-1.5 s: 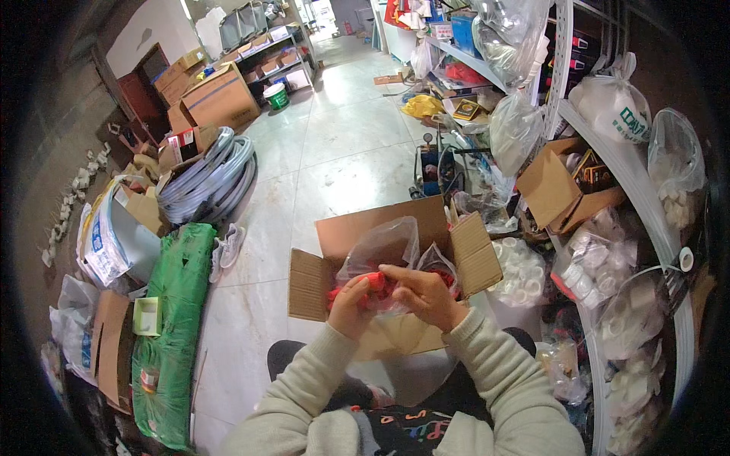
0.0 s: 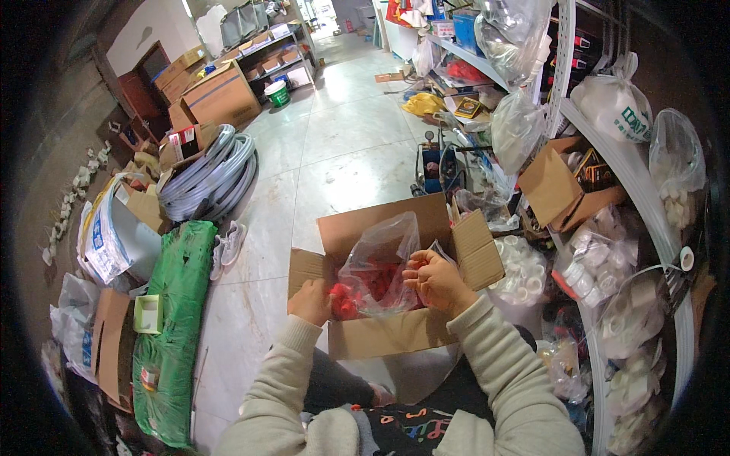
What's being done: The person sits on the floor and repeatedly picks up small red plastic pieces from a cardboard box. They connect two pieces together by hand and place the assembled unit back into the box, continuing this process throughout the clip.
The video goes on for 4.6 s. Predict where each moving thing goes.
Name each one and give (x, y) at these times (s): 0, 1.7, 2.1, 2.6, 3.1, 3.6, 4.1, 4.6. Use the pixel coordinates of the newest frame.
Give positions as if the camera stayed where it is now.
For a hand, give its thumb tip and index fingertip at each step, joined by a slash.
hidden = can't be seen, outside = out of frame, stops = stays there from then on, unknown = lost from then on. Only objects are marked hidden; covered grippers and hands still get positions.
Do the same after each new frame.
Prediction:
left hand: (332, 296)/(322, 290) (379, 278)/(384, 275) (383, 279)/(386, 273) (377, 276)/(386, 276) (368, 274)/(393, 279) (384, 280)/(385, 271) (383, 279)/(385, 274) (375, 273)/(390, 285)
right hand: (413, 270)/(411, 257) (399, 285)/(399, 274) (400, 287)/(398, 274) (401, 285)/(396, 273) (400, 286)/(393, 279) (401, 286)/(399, 270) (399, 285)/(397, 273) (400, 287)/(394, 278)

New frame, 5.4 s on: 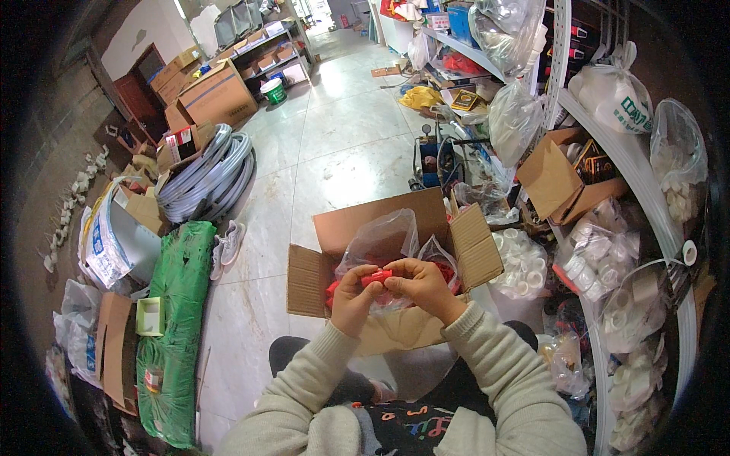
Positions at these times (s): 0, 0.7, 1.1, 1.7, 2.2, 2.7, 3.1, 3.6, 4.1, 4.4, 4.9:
red plastic pipe fitting: (374, 278) (374, 278) (380, 282) (377, 278) (374, 280) (368, 281) (361, 283) (306, 266) hidden hidden hidden
left hand: (378, 282)/(376, 269) (370, 279)/(378, 275) (385, 288)/(383, 273) (374, 282)/(375, 270) (370, 283)/(372, 270) (366, 283)/(368, 269) (366, 282)/(369, 270) (314, 269)/(310, 258) (375, 269)/(374, 264) (395, 289)/(391, 286) (398, 302)/(398, 298)
right hand: (389, 282)/(385, 272) (387, 282)/(387, 274) (393, 268)/(395, 276) (397, 274)/(393, 276) (393, 280)/(388, 262) (385, 294)/(379, 267) (379, 303)/(372, 275) (410, 265)/(418, 267) (434, 281)/(430, 278) (427, 281)/(424, 276) (421, 291)/(422, 289)

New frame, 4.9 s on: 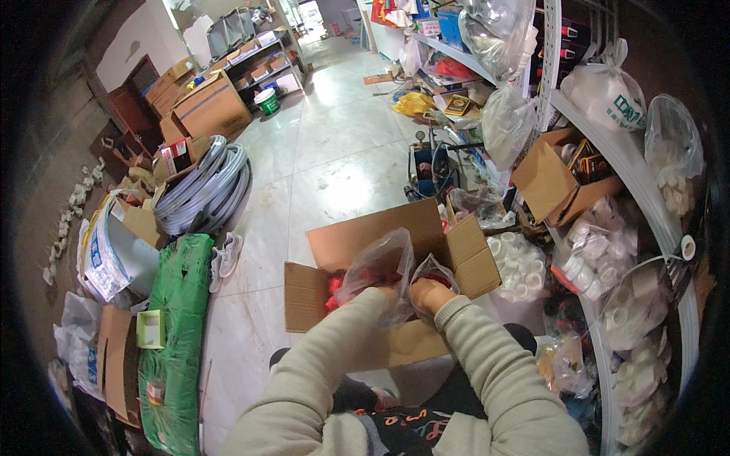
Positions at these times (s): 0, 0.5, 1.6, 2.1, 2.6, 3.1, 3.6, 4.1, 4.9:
red plastic pipe fitting: hidden hidden (359, 276) (371, 283) (373, 285) (368, 283) (367, 283) (337, 268) hidden
red plastic pipe fitting: hidden hidden (353, 304) (362, 311) hidden hidden hidden hidden (369, 293)
left hand: (396, 311)/(395, 307) (390, 289)/(391, 284) (354, 280)/(359, 270) (364, 284)/(364, 282) (369, 290)/(366, 284) (368, 286)/(364, 275) (365, 289)/(360, 277) (338, 275)/(334, 267) (363, 291)/(365, 283)
right hand: (418, 300)/(419, 297) (413, 272)/(408, 266) (388, 283)/(388, 279) (385, 287)/(385, 273) (384, 293)/(383, 275) (405, 281)/(389, 296) (393, 281)/(385, 270) (399, 262)/(394, 265) (389, 287)/(382, 277)

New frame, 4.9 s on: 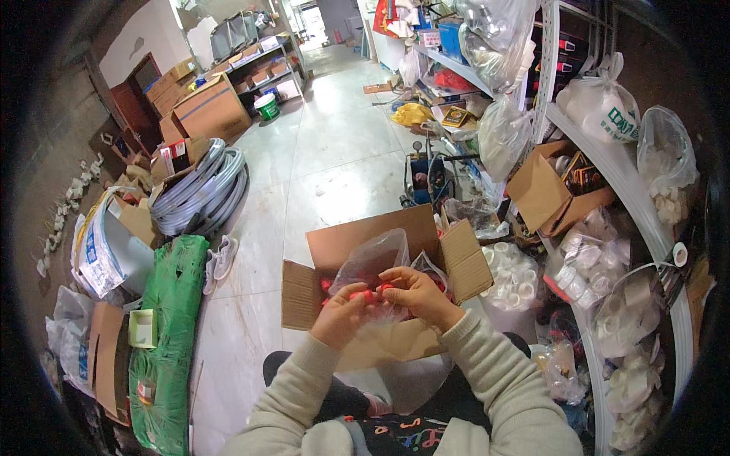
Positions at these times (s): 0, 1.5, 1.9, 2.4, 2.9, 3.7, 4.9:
red plastic pipe fitting: (366, 296) (370, 314) (366, 352) (369, 360) (356, 326) (355, 262) hidden
small red plastic cap: (384, 292) (377, 312) hidden hidden hidden hidden hidden
left hand: (360, 294)/(363, 287) (364, 309)/(372, 314) (365, 337)/(376, 344) (361, 372)/(358, 356) (352, 334)/(356, 315) (357, 265)/(357, 254) (385, 299)/(385, 296)
right hand: (387, 291)/(380, 280) (383, 320)/(377, 307) (378, 358)/(367, 355) (385, 353)/(384, 364) (380, 335)/(377, 304) (366, 278)/(367, 254) (425, 299)/(428, 297)

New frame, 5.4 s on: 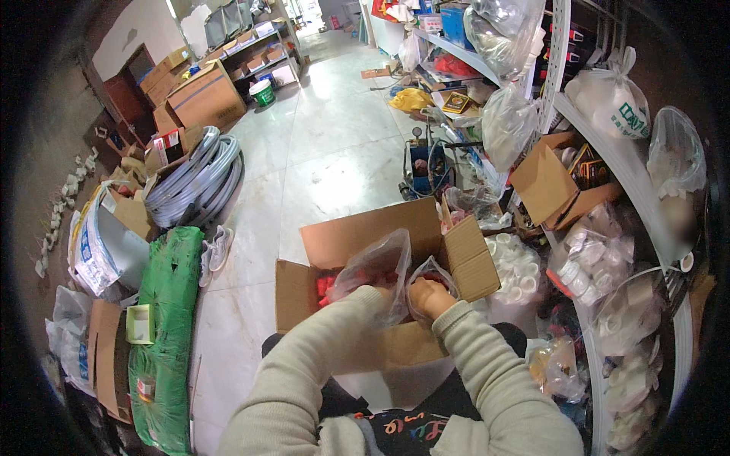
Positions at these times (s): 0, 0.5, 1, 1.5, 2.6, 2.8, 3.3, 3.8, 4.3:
red plastic pipe fitting: hidden hidden (370, 251) (373, 255) (361, 253) (355, 251) (355, 273) hidden hidden
small red plastic cap: hidden hidden (425, 225) (375, 268) (373, 273) (373, 273) (387, 260) (382, 260) (380, 261)
left hand: (392, 297)/(394, 297) (384, 283)/(385, 273) (359, 249)/(366, 242) (360, 252)/(373, 251) (349, 250)/(359, 245) (343, 249)/(354, 243) (347, 252)/(356, 255) (364, 257)/(372, 255) (360, 253)/(370, 266)
right hand: (413, 299)/(414, 297) (416, 285)/(410, 274) (421, 232)/(419, 218) (377, 272)/(370, 261) (371, 282)/(369, 264) (372, 280)/(369, 263) (380, 274)/(383, 252) (385, 270)/(383, 250) (385, 269)/(380, 254)

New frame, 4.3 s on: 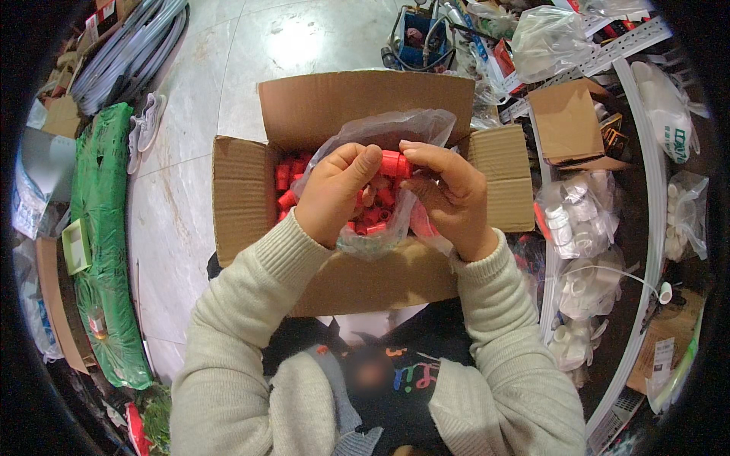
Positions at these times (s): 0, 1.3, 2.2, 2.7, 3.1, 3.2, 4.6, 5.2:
red plastic pipe fitting: (390, 163) (385, 170) (380, 177) (367, 223) (382, 251) (384, 254) hidden hidden
red plastic pipe fitting: hidden hidden hidden hidden hidden hidden (343, 229) (371, 216)
left hand: (371, 146)/(380, 167) (378, 177)/(383, 157) (372, 188)/(382, 167) (371, 220)/(374, 202) (374, 241)/(381, 226) (378, 251)/(381, 232) (338, 223)/(342, 199) (356, 215)/(364, 193)
right hand: (410, 180)/(410, 156) (433, 205)/(418, 157) (429, 215)/(412, 158) (406, 232)/(407, 173) (416, 268)/(414, 250) (412, 275)/(414, 249) (405, 200)/(402, 195) (441, 224)/(445, 215)

